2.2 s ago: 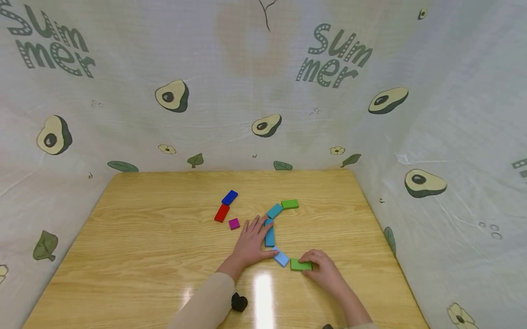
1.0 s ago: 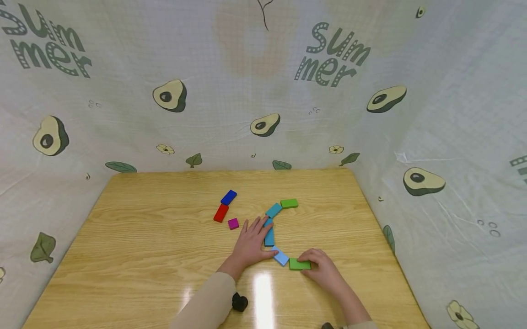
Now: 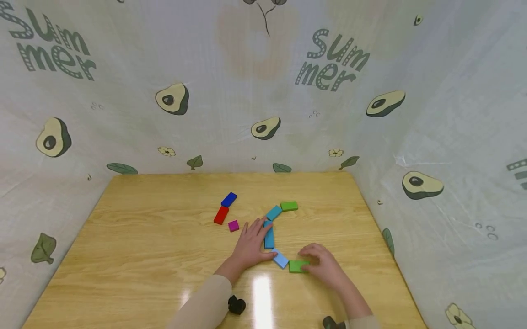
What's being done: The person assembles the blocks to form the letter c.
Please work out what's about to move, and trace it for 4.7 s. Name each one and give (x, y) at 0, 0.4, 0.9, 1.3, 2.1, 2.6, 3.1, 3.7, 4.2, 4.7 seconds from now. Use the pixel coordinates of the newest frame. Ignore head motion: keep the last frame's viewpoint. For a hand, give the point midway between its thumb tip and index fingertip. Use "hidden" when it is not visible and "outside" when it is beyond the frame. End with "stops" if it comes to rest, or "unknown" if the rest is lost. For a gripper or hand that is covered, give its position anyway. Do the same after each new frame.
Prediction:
red rectangular block: (221, 216) (221, 216) (221, 216) (221, 216) (221, 216) (220, 216) (221, 216) (234, 211) (249, 207) (266, 205)
left hand: (276, 241) (262, 233) (236, 226) (220, 226) (204, 232) (202, 234) (202, 233) (215, 229) (231, 225) (248, 223)
right hand: (301, 265) (292, 239) (266, 225) (244, 223) (220, 221) (216, 222) (216, 222) (230, 216) (246, 211) (262, 209)

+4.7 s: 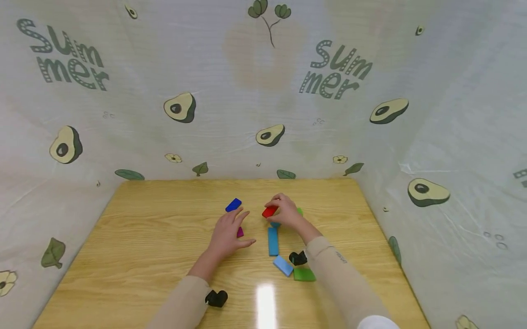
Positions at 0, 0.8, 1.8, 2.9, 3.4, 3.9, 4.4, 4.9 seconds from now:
red rectangular block: (270, 211) (294, 211) (312, 211) stops
left hand: (252, 229) (276, 234) (281, 244) (282, 244) unknown
right hand: (267, 215) (289, 214) (309, 213) (311, 214) stops

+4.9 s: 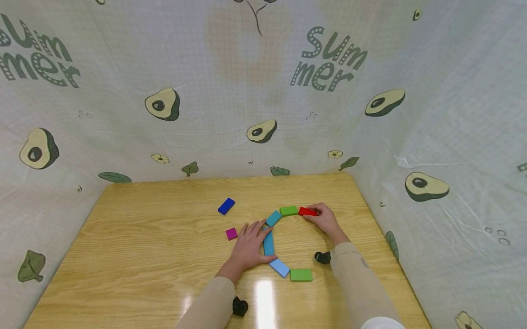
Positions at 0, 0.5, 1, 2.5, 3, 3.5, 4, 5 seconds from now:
left hand: (276, 245) (276, 245) (276, 245) (276, 245) (276, 245) (274, 243) (262, 239) (226, 232)
right hand: (308, 214) (308, 213) (308, 214) (308, 215) (309, 211) (305, 209) (287, 212) (245, 217)

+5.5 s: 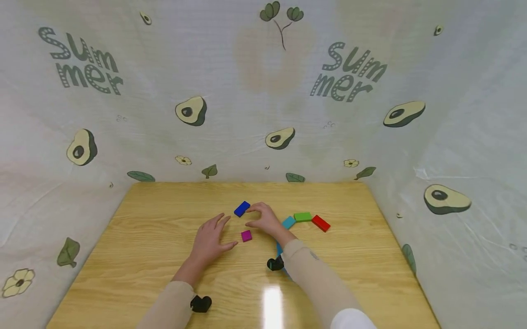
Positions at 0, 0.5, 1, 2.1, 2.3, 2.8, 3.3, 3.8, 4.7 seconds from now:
dark blue rectangular block: (242, 209) (242, 209) (242, 210) (246, 212) (251, 213) (266, 213) (278, 218) (293, 224) (321, 242)
left hand: (233, 232) (230, 235) (230, 234) (238, 230) (241, 230) (253, 230) (266, 232) (278, 236) (293, 249)
right hand: (246, 220) (240, 217) (237, 215) (242, 216) (247, 217) (262, 218) (275, 222) (291, 229) (319, 246)

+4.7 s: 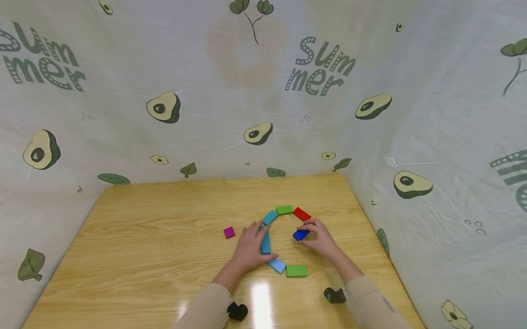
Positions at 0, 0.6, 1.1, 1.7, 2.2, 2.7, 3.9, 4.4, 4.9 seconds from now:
dark blue rectangular block: (301, 234) (309, 244) (312, 254) (315, 260) stops
right hand: (300, 238) (309, 248) (312, 259) (315, 266) stops

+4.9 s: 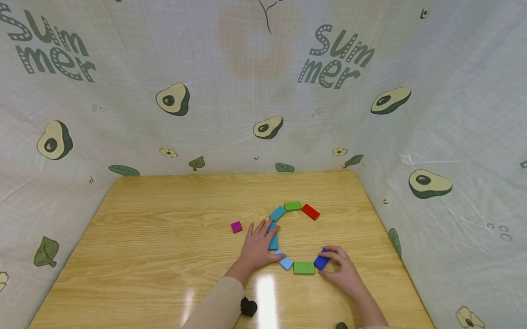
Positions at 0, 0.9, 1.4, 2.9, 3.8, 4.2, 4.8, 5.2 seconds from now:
magenta square block: (236, 227) (236, 227) (236, 227) (236, 227) (236, 229) (236, 228) (240, 227) (248, 226)
left hand: (285, 244) (284, 245) (274, 241) (221, 238) (211, 243) (212, 243) (217, 239) (226, 236)
right hand: (322, 268) (320, 262) (309, 245) (243, 234) (232, 234) (232, 234) (236, 232) (245, 231)

